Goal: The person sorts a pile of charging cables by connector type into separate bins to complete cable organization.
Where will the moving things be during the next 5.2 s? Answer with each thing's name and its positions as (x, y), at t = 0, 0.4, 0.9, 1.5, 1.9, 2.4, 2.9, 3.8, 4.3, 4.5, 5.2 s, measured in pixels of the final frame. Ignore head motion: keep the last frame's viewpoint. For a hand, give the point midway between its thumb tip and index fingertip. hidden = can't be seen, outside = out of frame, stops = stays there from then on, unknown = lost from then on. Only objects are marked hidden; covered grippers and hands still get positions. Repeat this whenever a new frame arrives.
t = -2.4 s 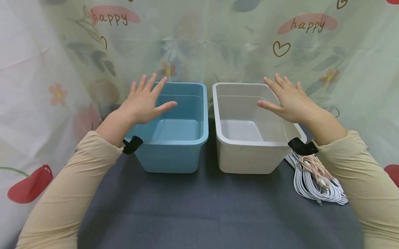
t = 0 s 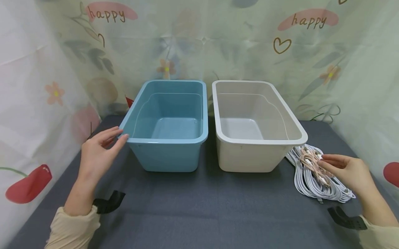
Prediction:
pink cable bundle with protruding USB plug: (314, 168) (314, 168) (314, 167) (319, 161) (327, 146) (327, 129) (303, 112) (257, 90) (236, 83) (229, 81) (207, 70)
right hand: (315, 159) (315, 169) (315, 173) (319, 164) (330, 153) (330, 136) (307, 121) (262, 98) (241, 90) (235, 87) (213, 77)

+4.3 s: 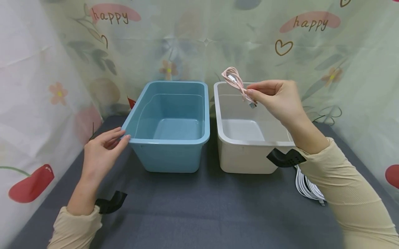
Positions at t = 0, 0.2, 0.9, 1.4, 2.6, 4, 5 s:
pink cable bundle with protruding USB plug: (238, 84) (231, 82) (210, 72) (199, 73) (195, 84) (188, 128) (188, 128)
right hand: (243, 92) (237, 88) (215, 78) (204, 78) (196, 86) (190, 80) (225, 92)

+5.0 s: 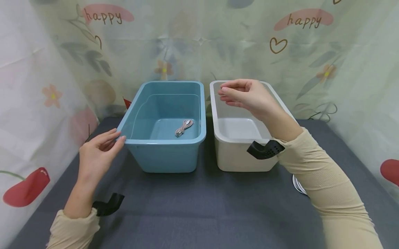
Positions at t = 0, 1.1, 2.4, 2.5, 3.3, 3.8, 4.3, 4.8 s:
looped pink cable bundle: (310, 159) (310, 159) (310, 159) (310, 159) (311, 158) (315, 156) (315, 140) (319, 134)
right hand: (220, 91) (274, 121) (314, 151) unknown

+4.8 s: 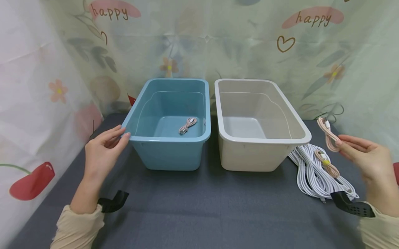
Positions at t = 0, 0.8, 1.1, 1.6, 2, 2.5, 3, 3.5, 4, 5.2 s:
looped pink cable bundle: (329, 134) (322, 117) (312, 111) (296, 104) (277, 98) (255, 91) (234, 89) (219, 85) (208, 80) (193, 77)
right hand: (331, 139) (325, 124) (315, 119) (301, 112) (283, 105) (260, 98) (241, 96) (227, 91) (216, 85) (199, 81)

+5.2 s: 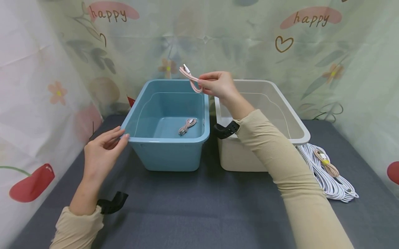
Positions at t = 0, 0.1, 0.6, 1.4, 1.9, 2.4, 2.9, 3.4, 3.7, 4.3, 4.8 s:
looped pink cable bundle: (191, 78) (190, 78) (184, 80) (183, 83) (186, 95) (189, 123) stops
right hand: (198, 82) (196, 82) (190, 84) (188, 85) (189, 85) (185, 85) (185, 80) (195, 84) (204, 87) (229, 99) (253, 110)

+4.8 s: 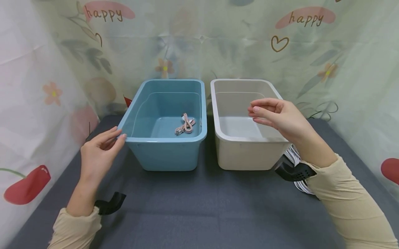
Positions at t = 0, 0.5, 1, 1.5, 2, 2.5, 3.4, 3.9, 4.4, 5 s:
pink cable bundle with yellow tie: (321, 160) (321, 160) (321, 160) (321, 160) (321, 160) (321, 160) (321, 149) (322, 140) (323, 128) (319, 117)
right hand: (250, 109) (291, 116) (314, 130) (319, 145) (321, 157) (320, 160) (320, 149) unknown

